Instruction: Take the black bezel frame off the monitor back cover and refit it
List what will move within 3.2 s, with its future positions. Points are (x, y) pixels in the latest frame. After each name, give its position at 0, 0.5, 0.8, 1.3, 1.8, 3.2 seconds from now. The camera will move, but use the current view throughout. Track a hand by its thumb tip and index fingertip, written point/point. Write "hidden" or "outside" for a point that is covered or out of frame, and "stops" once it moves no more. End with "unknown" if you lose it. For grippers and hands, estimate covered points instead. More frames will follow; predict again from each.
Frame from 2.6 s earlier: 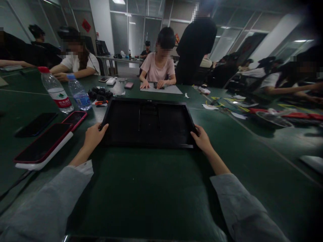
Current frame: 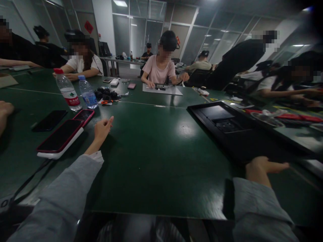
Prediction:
black monitor bezel frame: hidden hidden hidden (162, 111) (147, 123) hidden
left hand: (112, 119)/(110, 127) (113, 119)/(111, 127) (113, 119)/(112, 127) (115, 118)/(110, 113) (109, 125)/(107, 125) unknown

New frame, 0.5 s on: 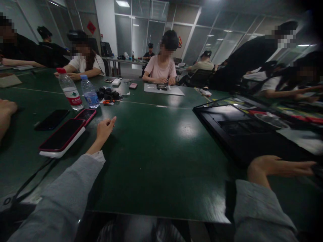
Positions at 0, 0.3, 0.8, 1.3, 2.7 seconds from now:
black monitor bezel frame: hidden hidden (164, 111) (149, 123) hidden
left hand: (115, 118)/(113, 127) (115, 119)/(114, 127) (117, 118)/(112, 113) (111, 124)/(108, 124) unknown

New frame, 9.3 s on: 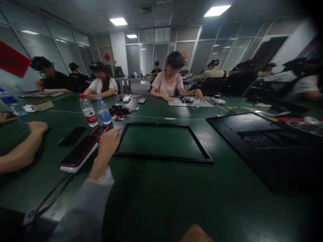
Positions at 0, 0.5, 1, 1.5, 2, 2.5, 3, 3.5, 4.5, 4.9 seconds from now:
smartphone in a red case: (81, 150) (82, 148) (82, 147) (84, 146) (94, 147) (116, 156) (120, 156) (121, 155) stops

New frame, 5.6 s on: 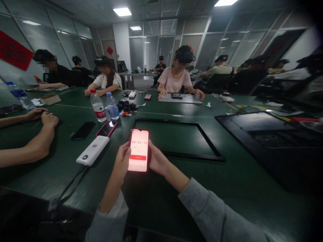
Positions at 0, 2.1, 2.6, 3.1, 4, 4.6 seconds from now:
smartphone in a red case: (138, 151) (94, 146) (92, 148) stops
left hand: (132, 147)/(131, 142) (101, 143)/(89, 134) (131, 134)/(125, 130) (131, 136)/(128, 133) (129, 134)/(127, 130) (128, 136)/(126, 134)
right hand: (146, 139)/(138, 141) (180, 141)/(171, 139) (213, 143)/(214, 137) (210, 144)/(210, 140) (212, 140)/(211, 137) (210, 145)/(207, 139)

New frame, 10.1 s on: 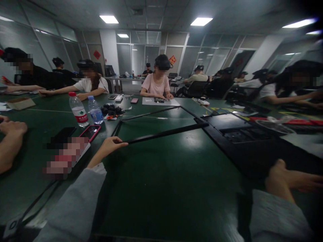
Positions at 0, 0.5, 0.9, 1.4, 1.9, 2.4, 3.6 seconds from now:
black monitor bezel frame: (156, 124) (149, 109) (151, 112) (157, 102) (156, 122) (154, 127) (152, 132)
left hand: (127, 144)/(122, 145) (124, 138)/(120, 139) (123, 138)/(119, 139) (124, 139)/(118, 138) (127, 146)/(122, 143) (128, 148)/(123, 145) (115, 138)/(112, 137)

